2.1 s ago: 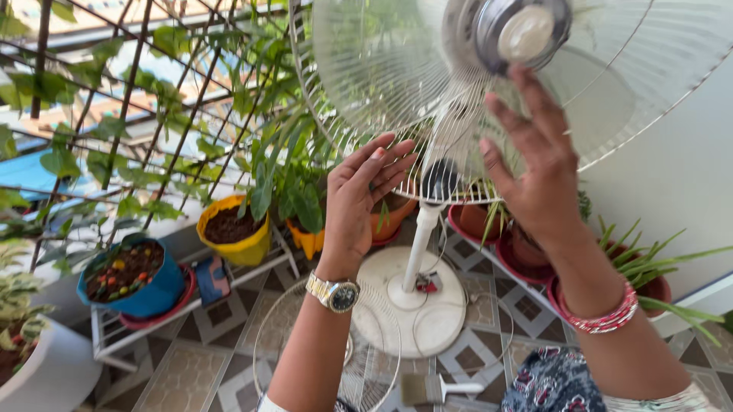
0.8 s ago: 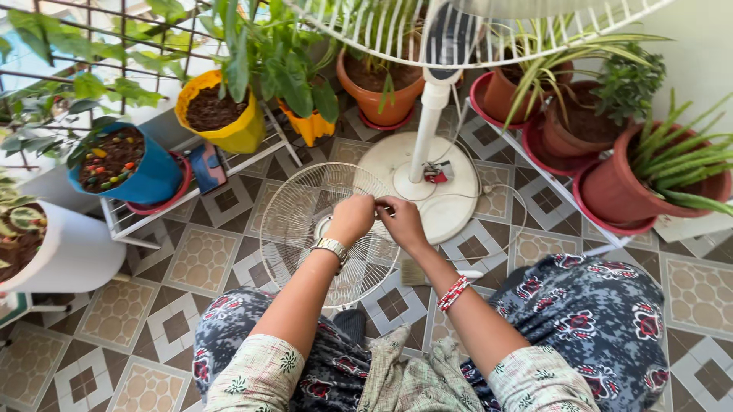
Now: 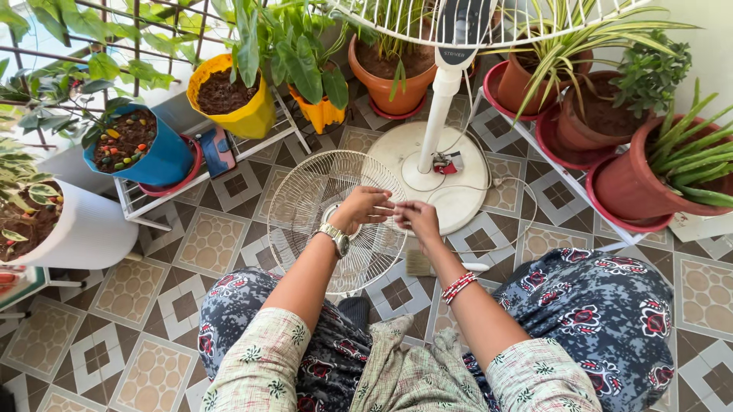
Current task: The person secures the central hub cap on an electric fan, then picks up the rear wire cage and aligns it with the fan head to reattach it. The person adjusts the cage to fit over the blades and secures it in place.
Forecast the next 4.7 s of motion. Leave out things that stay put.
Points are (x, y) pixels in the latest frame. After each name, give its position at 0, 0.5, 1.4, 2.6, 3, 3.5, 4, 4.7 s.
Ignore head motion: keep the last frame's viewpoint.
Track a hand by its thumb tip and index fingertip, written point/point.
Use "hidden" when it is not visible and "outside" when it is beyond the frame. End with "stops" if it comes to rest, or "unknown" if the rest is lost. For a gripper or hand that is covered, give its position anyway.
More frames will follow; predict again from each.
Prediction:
white wire fan cage with round center plate: (338, 221) (338, 221) (340, 215) (323, 176) (342, 202) (376, 224) (389, 232) (455, 237)
left hand: (386, 193)/(391, 195) (388, 184)/(397, 183) (379, 190)/(386, 190) (372, 237)/(367, 203) (383, 226)/(380, 217) (397, 173)/(391, 194) (388, 158)/(389, 195) (446, 212)/(430, 220)
right hand: (400, 208)/(397, 205) (399, 246)/(416, 231) (383, 245)/(393, 242) (393, 197)/(387, 199) (397, 173)/(403, 197) (442, 167)/(435, 178) (449, 223)/(415, 230) (487, 229)/(453, 220)

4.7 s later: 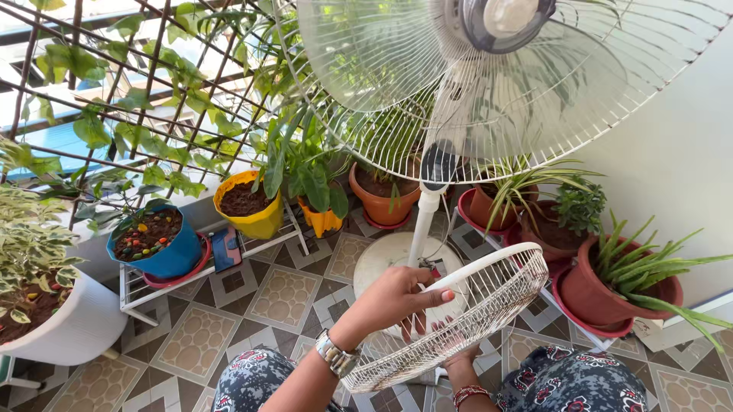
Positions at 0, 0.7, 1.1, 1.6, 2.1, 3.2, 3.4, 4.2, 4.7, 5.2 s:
white wire fan cage with round center plate: (455, 319) (473, 297) (484, 286) (515, 264) (539, 192) (501, 151) (486, 147) (423, 332) (429, 345) (435, 350)
left hand: (449, 296)/(436, 303) (446, 284)/(424, 291) (443, 278)/(420, 276) (432, 246)/(414, 251) (336, 198)/(343, 229) (263, 177)/(287, 200) (260, 192)/(286, 198) (290, 231)/(308, 224) (329, 254)/(338, 258) (350, 248)/(351, 263)
right hand: (479, 320)/(448, 312) (504, 301)/(479, 287) (523, 295)/(499, 273) (532, 284)/(502, 260) (553, 258)/(525, 234) (662, 228)/(627, 244) (659, 213)/(632, 245) (533, 249)/(493, 235) (521, 266)/(507, 254) (454, 228)/(464, 231)

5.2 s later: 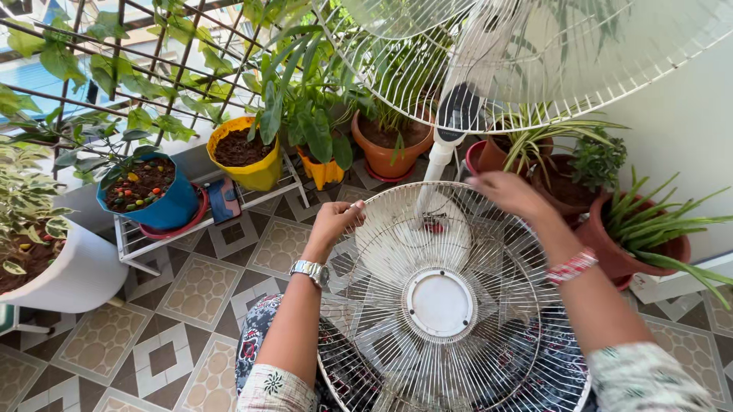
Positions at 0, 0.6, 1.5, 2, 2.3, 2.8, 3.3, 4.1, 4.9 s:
white wire fan cage with round center plate: (447, 306) (447, 304) (452, 302) (454, 301) (455, 298) (457, 298) (452, 296) (449, 291) (433, 295)
left hand: (361, 202)/(362, 219) (362, 209)/(362, 214) (366, 204)/(366, 216) (373, 207)/(367, 205) (371, 204)/(362, 205) (373, 204)/(364, 202) (373, 200)/(364, 200) (362, 197)/(355, 197) (409, 170)/(399, 172)
right hand: (470, 183)/(479, 188) (377, 200)/(383, 194) (372, 176)/(396, 192) (350, 187)/(384, 198) (351, 189)/(380, 201) (359, 185)/(379, 195) (414, 183)/(412, 182) (440, 170)/(441, 157) (457, 173)/(467, 175)

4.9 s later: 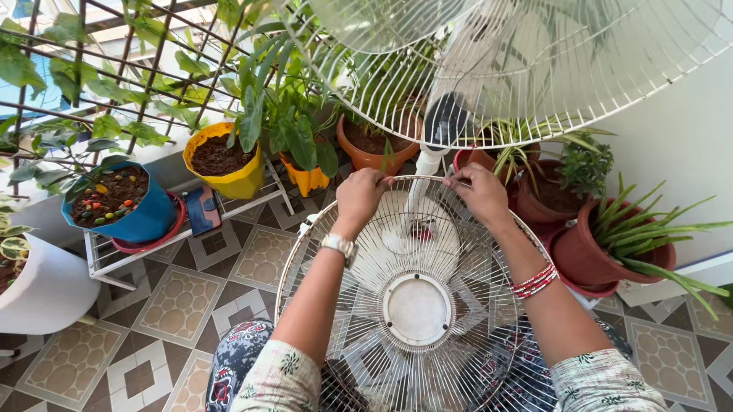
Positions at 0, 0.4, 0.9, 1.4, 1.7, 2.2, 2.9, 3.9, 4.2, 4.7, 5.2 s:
white wire fan cage with round center plate: (419, 309) (420, 309) (418, 305) (420, 306) (427, 304) stops
left hand: (394, 180)/(384, 182) (396, 178)/(386, 178) (361, 184)/(356, 175) (330, 214)/(331, 217) (334, 207)/(331, 201) (326, 207)/(333, 207) (324, 215)/(323, 208) (332, 209)/(328, 202) (335, 213)/(332, 200) (334, 218)/(333, 206) (332, 217)/(326, 204)
right hand: (443, 183)/(453, 185) (445, 184)/(461, 183) (443, 185)/(459, 183) (445, 186)/(458, 180) (362, 191)/(360, 172) (337, 203)/(333, 198) (354, 196)/(346, 195) (358, 191)/(354, 192) (365, 197)/(359, 188) (453, 184)/(459, 178) (452, 192)/(456, 169)

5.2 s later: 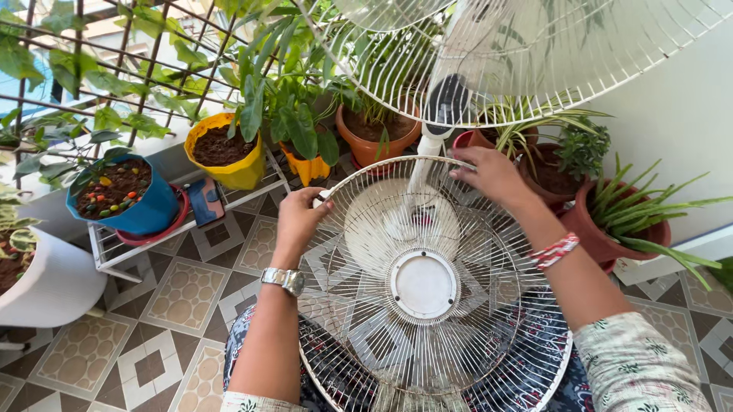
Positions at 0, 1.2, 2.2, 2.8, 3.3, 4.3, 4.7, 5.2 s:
white wire fan cage with round center plate: (428, 285) (436, 270) (430, 209) (364, 181) (348, 166) (321, 181) (309, 207) (354, 221)
left hand: (332, 204)/(326, 192) (312, 180)/(327, 175) (307, 184)/(318, 178) (240, 187)/(248, 176) (216, 187)/(225, 175) (187, 202)/(197, 190) (174, 234)/(180, 205) (211, 213)/(223, 210)
right hand: (451, 176)/(454, 153) (535, 199)/(539, 199) (549, 160)/(540, 158) (484, 194)/(483, 183) (472, 190)/(468, 193) (443, 205)/(442, 200) (441, 197)/(439, 174) (494, 234)/(483, 204)

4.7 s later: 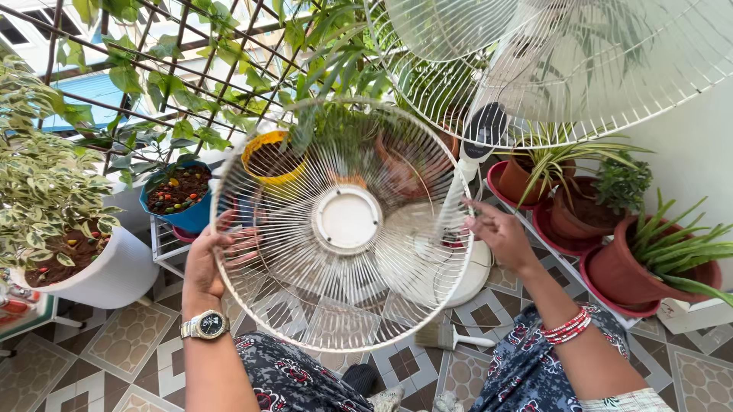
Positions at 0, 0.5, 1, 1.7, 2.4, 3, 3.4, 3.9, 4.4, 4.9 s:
white wire fan cage with round center plate: (345, 222) (385, 238) (444, 224) (460, 215) (481, 221) (473, 224) (479, 222) (452, 221) (442, 172) (479, 143)
left hand: (227, 237)/(234, 212) (258, 221)/(268, 220) (304, 209)/(326, 225) (327, 214)/(342, 221) (343, 224)/(340, 213) (331, 222)/(340, 225) (325, 220)/(334, 224) (285, 226)/(300, 224) (256, 230)/(274, 220) (251, 211)/(271, 190)
right hand: (470, 222)/(469, 200) (521, 260)/(512, 231) (568, 228)/(562, 216) (596, 211)/(584, 209) (640, 213)/(620, 205) (642, 209)/(608, 210) (672, 209)/(638, 206) (640, 216)/(608, 220) (578, 267)/(627, 205) (557, 256)/(639, 195)

